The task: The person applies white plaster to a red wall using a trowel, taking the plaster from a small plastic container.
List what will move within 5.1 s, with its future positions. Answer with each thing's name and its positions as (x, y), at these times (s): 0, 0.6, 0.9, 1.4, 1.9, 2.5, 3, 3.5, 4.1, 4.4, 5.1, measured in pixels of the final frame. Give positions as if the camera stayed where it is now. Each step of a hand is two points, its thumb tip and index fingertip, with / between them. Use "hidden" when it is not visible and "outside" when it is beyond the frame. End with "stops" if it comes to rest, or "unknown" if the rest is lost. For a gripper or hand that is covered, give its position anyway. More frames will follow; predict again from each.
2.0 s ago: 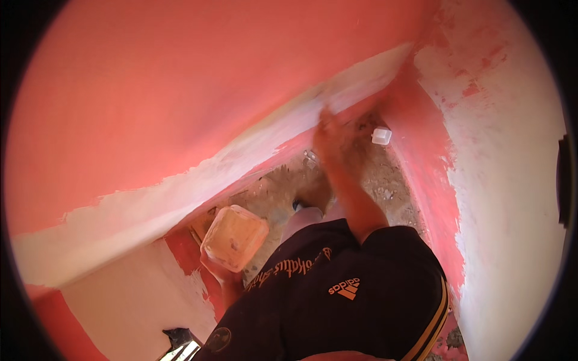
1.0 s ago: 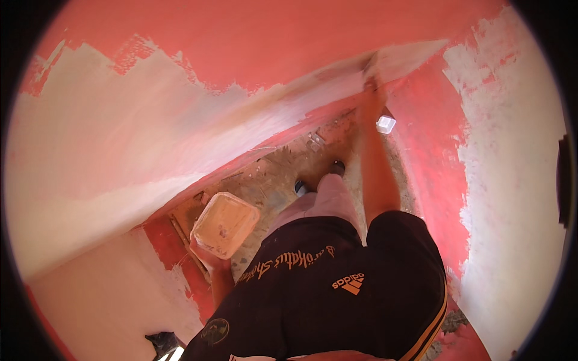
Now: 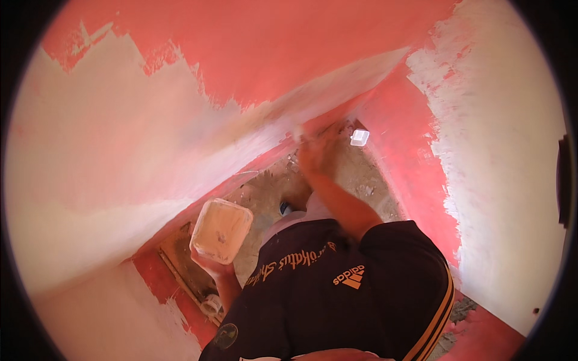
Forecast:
rectangular plastic plaster container: (221, 231) (247, 202) (271, 204) (292, 193) (292, 191) (290, 192) (291, 188) (285, 191) (255, 211) (259, 207) (246, 214)
flat plastering trowel: (297, 134) (314, 104) (389, 65) (374, 90) (318, 110) (363, 91) (369, 75) (379, 64) (348, 91) (355, 109) (344, 94)
left hand: (194, 242)/(203, 226) (214, 217)/(223, 197) (238, 221)/(242, 202) (255, 210)/(258, 192) (254, 202)/(260, 184) (255, 201)/(263, 183) (256, 193)/(266, 176) (249, 199)/(258, 180) (228, 216)/(233, 204) (226, 213)/(237, 200) (215, 226)/(224, 210)
right hand: (304, 140)/(305, 138) (314, 116)/(315, 106) (389, 75)/(389, 67) (374, 92)/(374, 85) (333, 124)/(323, 117) (363, 93)/(362, 84) (370, 81)/(368, 76) (378, 74)/(378, 70) (344, 101)/(346, 95) (356, 124)/(354, 117) (335, 110)/(336, 105)

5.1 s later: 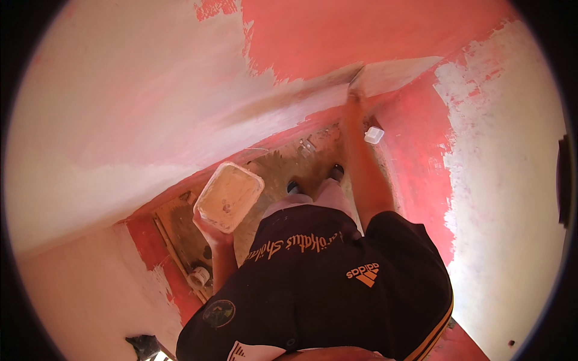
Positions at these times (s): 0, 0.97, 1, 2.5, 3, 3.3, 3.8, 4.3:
rectangular plastic plaster container: (229, 197) (222, 204) (222, 203) (249, 142) (247, 156) (256, 153) (259, 157) (266, 162)
flat plastering trowel: (359, 77) (355, 80) (350, 79) (258, 146) (238, 160) (248, 157) (255, 162) (266, 163)
left hand: (197, 207)/(208, 190) (189, 213)/(199, 198) (189, 213)/(199, 198) (209, 144)/(220, 129) (206, 138)/(220, 127) (211, 137)/(228, 127) (215, 139)/(226, 135) (232, 138)/(242, 137)
right hand: (345, 94)/(348, 88) (332, 99)/(342, 88) (331, 95)/(343, 83) (292, 142)/(281, 139) (251, 154)/(236, 147) (257, 154)/(242, 147) (267, 162)/(248, 152) (277, 161)/(260, 149)

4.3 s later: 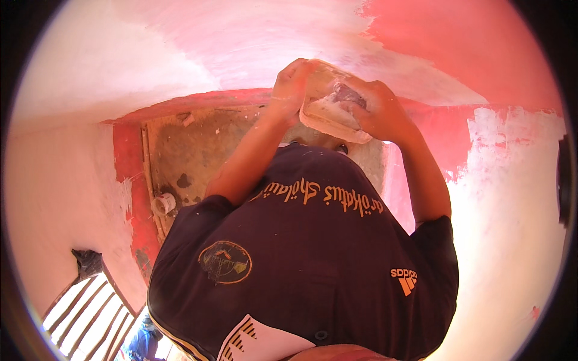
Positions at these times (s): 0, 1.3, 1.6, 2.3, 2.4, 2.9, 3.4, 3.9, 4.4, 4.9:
rectangular plastic plaster container: (332, 102) (359, 114) (382, 120) (408, 104) (406, 106) (378, 112) (364, 115) (381, 111) (372, 111) (376, 115)
flat plastering trowel: (336, 101) (360, 113) (386, 116) (435, 129) (446, 120) (496, 116) (491, 101) (487, 102) (474, 95) (461, 90)
left hand: (313, 61)/(320, 66) (341, 72)/(347, 83) (367, 81)/(369, 89) (398, 79)/(395, 84) (394, 78)/(391, 83) (362, 94)/(362, 93) (348, 102)/(348, 98) (376, 106)/(366, 94) (366, 106)/(356, 95) (368, 108)/(361, 99)
right hand: (349, 105)/(338, 86) (368, 117)/(360, 95) (390, 116)/(381, 91) (442, 122)/(435, 109) (453, 118)/(449, 108) (494, 122)/(495, 119) (481, 100)/(484, 97) (477, 110)/(474, 105) (473, 105)/(474, 99) (463, 105)/(463, 100)

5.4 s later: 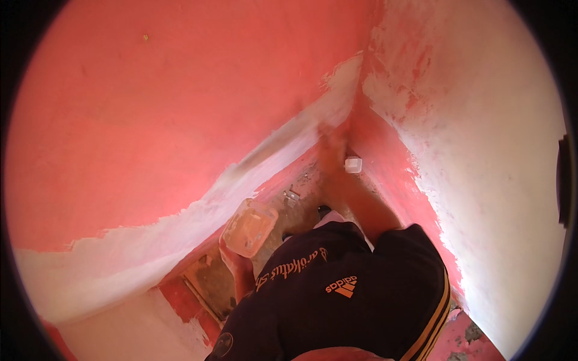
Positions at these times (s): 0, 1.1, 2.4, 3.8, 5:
flat plastering trowel: (319, 118) (369, 69) (326, 127) (331, 132) (334, 98)
left hand: (233, 236)/(231, 229) (232, 242)/(231, 234) (230, 241)/(235, 229) (226, 246)/(230, 234) (225, 248)/(230, 237)
right hand: (331, 124)/(335, 112) (354, 89)/(355, 82) (320, 131)/(315, 125) (323, 137)/(323, 124) (329, 108)/(333, 99)

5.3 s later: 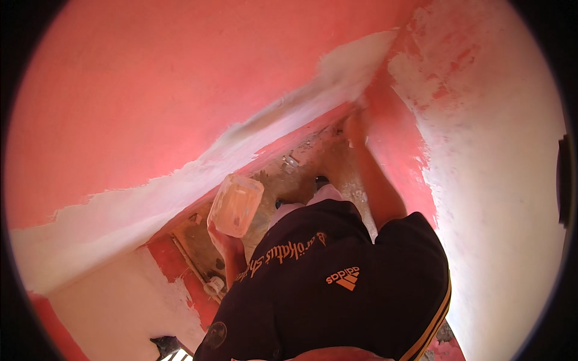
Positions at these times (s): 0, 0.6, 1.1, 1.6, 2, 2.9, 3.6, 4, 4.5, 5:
rectangular plastic plaster container: (237, 205) (231, 212) (231, 212) (232, 206) (212, 209) (201, 212) (202, 209) (207, 209) (203, 210) (200, 212)
flat plastering trowel: (359, 101) (365, 96) (304, 118) (250, 124) (246, 112) (264, 99) (287, 103) (242, 122) (233, 126) (225, 137)
left hand: (211, 218)/(216, 207) (219, 219)/(220, 210) (207, 222)/(215, 212) (211, 219)/(217, 208) (187, 222)/(194, 209) (181, 222)/(185, 213) (185, 218)/(186, 210) (187, 217)/(188, 210) (185, 217)/(188, 209) (190, 222)/(187, 213)
right hand: (354, 105)/(357, 97) (363, 104)/(360, 106) (311, 131)/(309, 124) (261, 138)/(259, 123) (252, 136)/(255, 128) (255, 122)/(261, 111) (292, 126)/(293, 114) (253, 140)/(262, 121) (233, 152)/(241, 139) (232, 162)/(231, 146)

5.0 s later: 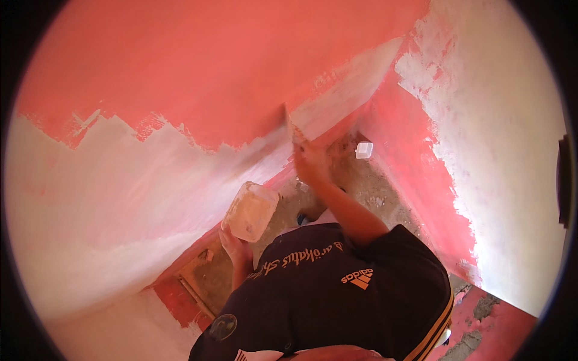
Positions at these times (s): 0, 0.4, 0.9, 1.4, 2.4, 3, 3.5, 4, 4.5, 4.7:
rectangular plastic plaster container: (251, 211) (249, 212) (250, 216) (275, 200) (314, 192) (283, 206) (264, 221) (254, 224) (268, 217) (276, 211)
flat plastering trowel: (289, 120) (329, 84) (385, 54) (402, 58) (365, 72) (330, 84) (336, 81) (337, 81) (405, 58) (391, 51)
left hand: (239, 224)/(233, 215) (229, 227)/(227, 219) (229, 227)/(229, 220) (250, 212)/(252, 203) (287, 200)/(289, 190) (256, 217)/(261, 206) (236, 230)/(242, 220) (231, 232)/(235, 223) (249, 224)/(248, 215) (254, 221)/(251, 214)
right hand: (296, 144)/(295, 129) (322, 102)/(326, 89) (378, 68)/(378, 62) (407, 65)/(406, 62) (364, 81)/(362, 72) (331, 105)/(328, 96) (331, 102)/(330, 99) (329, 106)/(328, 100) (407, 61)/(402, 62) (379, 65)/(376, 66)

